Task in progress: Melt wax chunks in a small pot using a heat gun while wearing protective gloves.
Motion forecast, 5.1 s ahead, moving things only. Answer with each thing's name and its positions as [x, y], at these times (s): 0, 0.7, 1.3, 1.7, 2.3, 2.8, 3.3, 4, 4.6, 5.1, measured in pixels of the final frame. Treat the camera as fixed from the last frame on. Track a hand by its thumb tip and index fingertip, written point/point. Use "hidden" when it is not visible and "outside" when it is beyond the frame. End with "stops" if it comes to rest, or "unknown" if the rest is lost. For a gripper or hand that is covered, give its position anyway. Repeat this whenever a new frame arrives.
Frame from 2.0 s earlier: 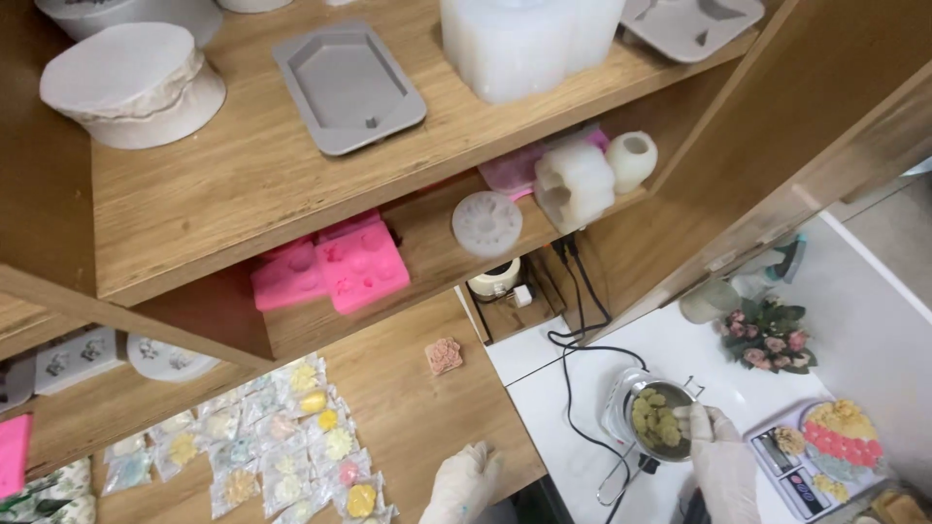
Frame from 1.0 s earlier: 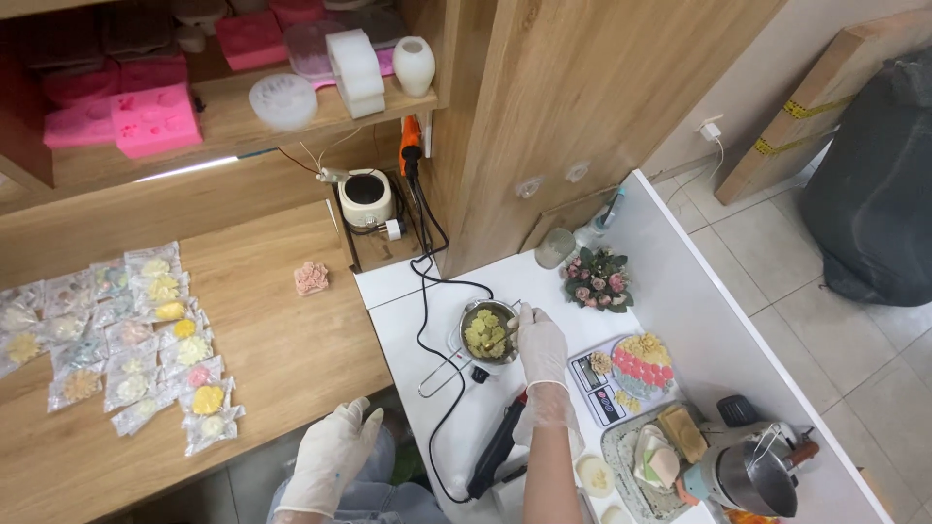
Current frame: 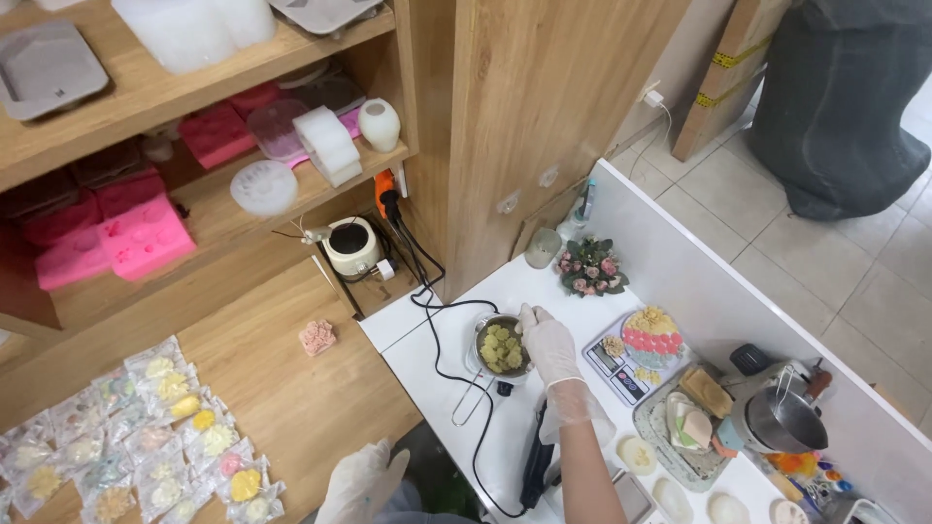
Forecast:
small stirring spoon with wooden handle: hidden [532, 330] [521, 344] [513, 352] [504, 350] [511, 365] [522, 366] [515, 369] [524, 361] [523, 356]
left hand: [403, 451]/[387, 445] [454, 439]/[432, 436] [424, 456]/[401, 452] [316, 500]/[289, 495] outside/[173, 467] [368, 465]/[349, 471] [466, 406]/[442, 374] [480, 407]/[479, 370] stops
right hand: [522, 308]/[519, 332] [539, 293]/[539, 308] [530, 314]/[527, 330] [532, 334]/[523, 345] [512, 335]/[510, 344] [522, 356]/[516, 362] [535, 349]/[534, 361] [542, 353]/[526, 359] [530, 350]/[524, 358] [529, 345]/[529, 353]

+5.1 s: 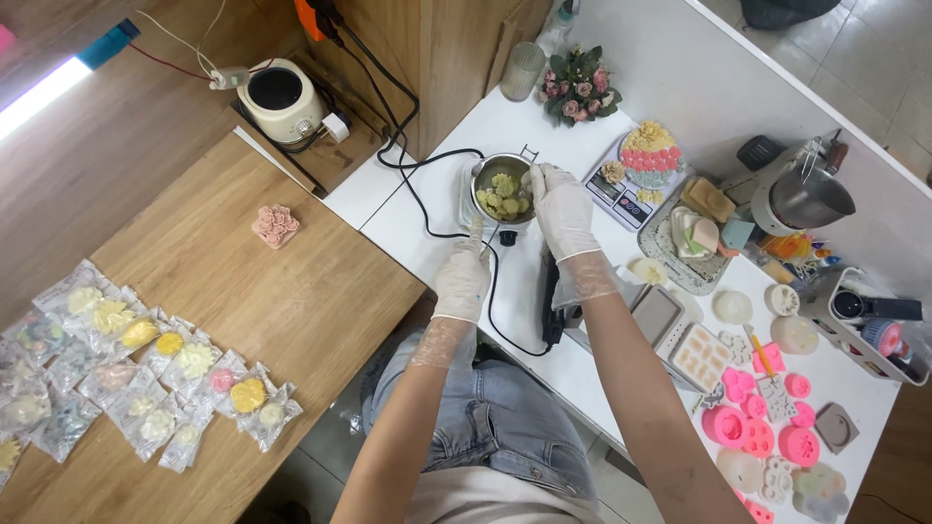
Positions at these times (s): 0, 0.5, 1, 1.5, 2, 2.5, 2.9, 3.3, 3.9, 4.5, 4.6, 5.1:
small stirring spoon with wooden handle: [526, 185] [515, 184] [516, 188] [514, 184] [516, 186] [514, 180] [511, 180] [510, 182] [517, 180] [507, 181] [507, 180] [500, 184]
right hand: [532, 169]/[531, 182] [522, 172]/[523, 184] [520, 168]/[521, 183] [518, 168]/[518, 181] [524, 168]/[528, 172] [518, 170]/[520, 184] [516, 167]/[515, 182] [513, 172]/[519, 177] [523, 166]/[521, 182] [511, 166]/[512, 180] [512, 166]/[516, 174] [501, 169]/[507, 179]

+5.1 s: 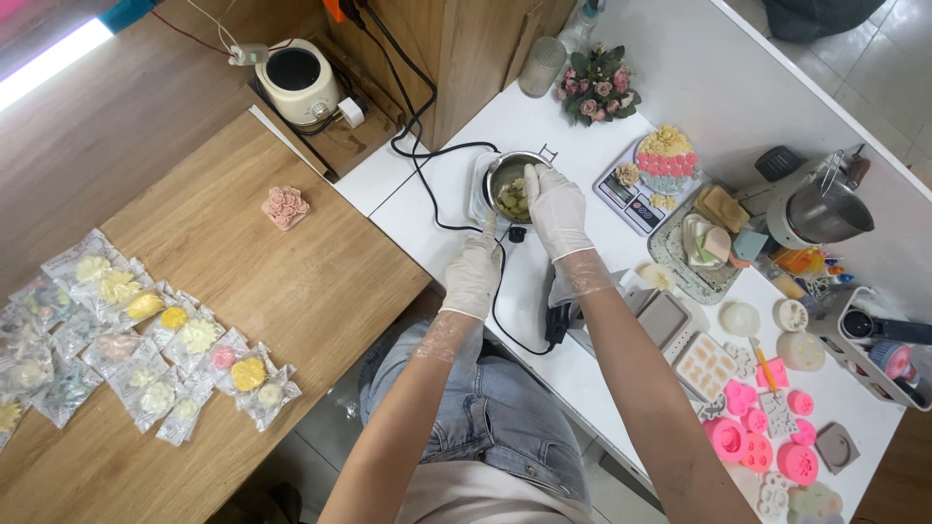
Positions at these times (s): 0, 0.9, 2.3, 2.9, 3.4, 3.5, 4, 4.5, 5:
left hand: [499, 249]/[490, 215] [497, 249]/[486, 212] [491, 250]/[484, 213] [492, 251]/[483, 213] [493, 248]/[483, 226] [494, 247]/[482, 237] [492, 249]/[484, 212] stops
right hand: [527, 168]/[532, 178] [534, 183]/[541, 191] [539, 167]/[534, 184] [534, 164]/[533, 181] [550, 162]/[546, 182] [548, 162]/[543, 182] [547, 159]/[543, 179] [537, 161]/[530, 181] [538, 162]/[535, 180]

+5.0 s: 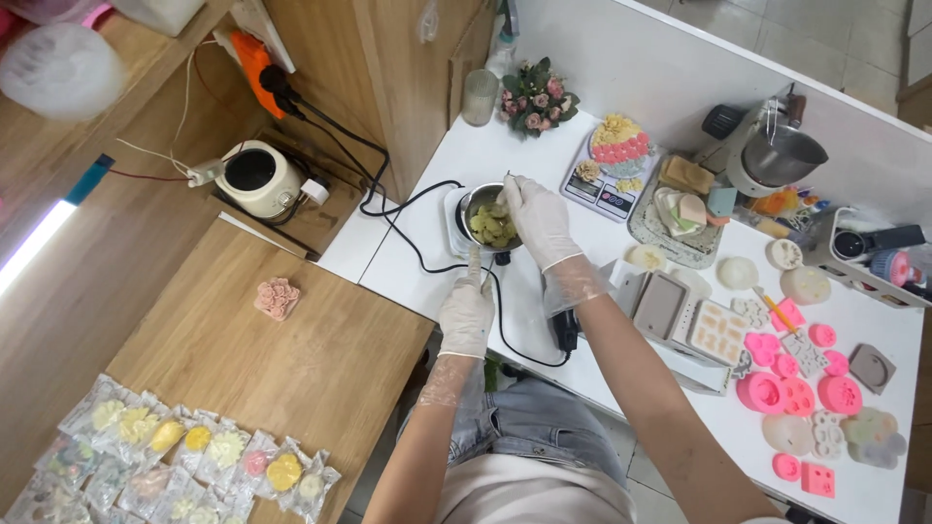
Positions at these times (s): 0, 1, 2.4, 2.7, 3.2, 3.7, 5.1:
black heat gun with red nozzle: [561, 301] [561, 301] [561, 301] [561, 301] [564, 284] [604, 293] [599, 292]
small stirring spoon with wooden handle: [502, 199] [512, 236] stops
left hand: [488, 281]/[471, 249] [481, 273]/[463, 241] [364, 381]/[335, 376] [399, 372]/[374, 371] [445, 370]/[416, 354] [441, 362]/[411, 349] [534, 246]/[497, 233]
right hand: [506, 182]/[508, 198] [524, 231]/[540, 211] [558, 352]/[554, 328] [547, 309]/[572, 277] [558, 280]/[583, 277] [607, 265]/[583, 279] [632, 299]/[602, 257]

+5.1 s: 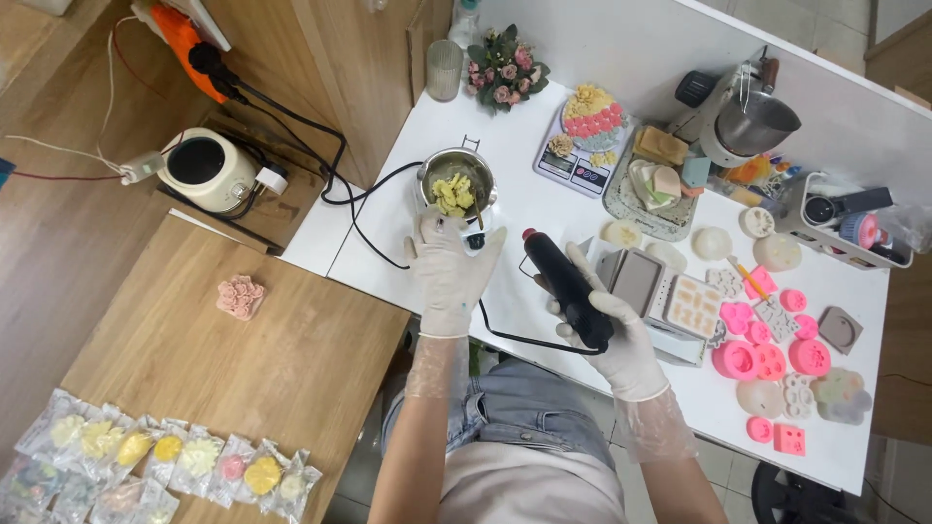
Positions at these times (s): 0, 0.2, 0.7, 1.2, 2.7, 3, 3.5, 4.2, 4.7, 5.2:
black heat gun with red nozzle: [565, 288] [560, 278] [512, 236] [493, 218] [503, 182] [514, 194] [524, 208] [540, 236] [541, 249] [528, 236]
left hand: [498, 238]/[459, 224] [496, 239]/[472, 244] [491, 233]/[470, 226] [477, 233]/[462, 229] [449, 246]/[417, 224] [433, 256]/[401, 237] [415, 278]/[399, 278] [372, 305]/[370, 280] [393, 320]/[404, 305] [417, 246]/[446, 264]
right hand: [598, 296]/[568, 249] [592, 300]/[567, 247] [567, 268]/[543, 220] [563, 237]/[532, 203] [554, 161]/[523, 162] [557, 171]/[532, 173] [559, 179]/[533, 181] [571, 210]/[544, 201] [572, 222]/[543, 213] [553, 226]/[537, 197]

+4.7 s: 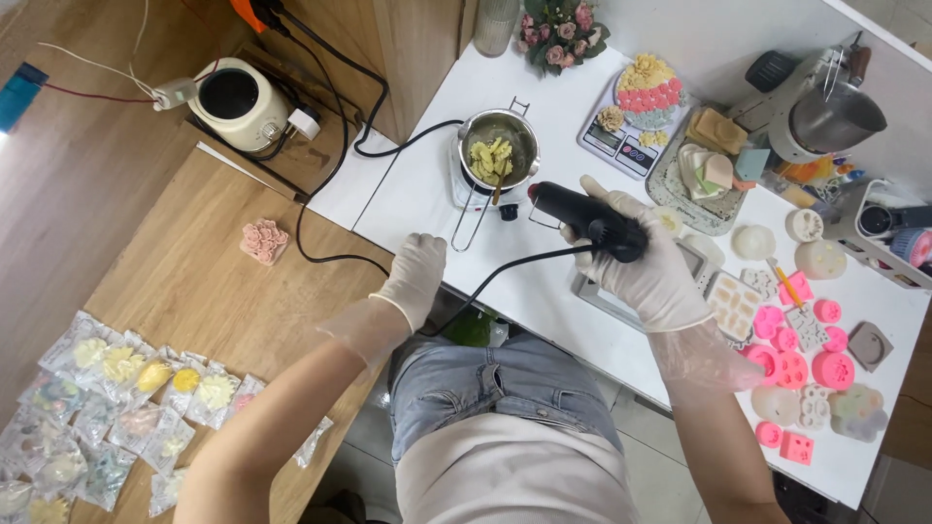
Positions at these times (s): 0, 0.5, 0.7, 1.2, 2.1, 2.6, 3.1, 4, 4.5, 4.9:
small steel melting pot with wire handle: [498, 150] [498, 150] [500, 157] [493, 162] stops
black heat gun with red nozzle: [587, 218] [577, 204] [577, 202] [567, 200] [551, 178] [554, 181] [558, 188] [559, 188] [540, 178] [533, 179]
left hand: [411, 278]/[424, 265] [446, 205]/[472, 228] [480, 214]/[490, 224] [491, 229]/[494, 255] [496, 234]/[504, 252] [496, 234]/[502, 254] [494, 231]/[497, 252] [496, 230]/[501, 254] stops
right hand: [617, 197]/[585, 184] [596, 198]/[581, 167] [597, 196]/[582, 168] [593, 191]/[568, 171] [579, 166]/[554, 156] [584, 170]/[556, 159] [588, 174]/[559, 163] [582, 171]/[556, 158] [562, 164]/[546, 146] [551, 170]/[544, 146]

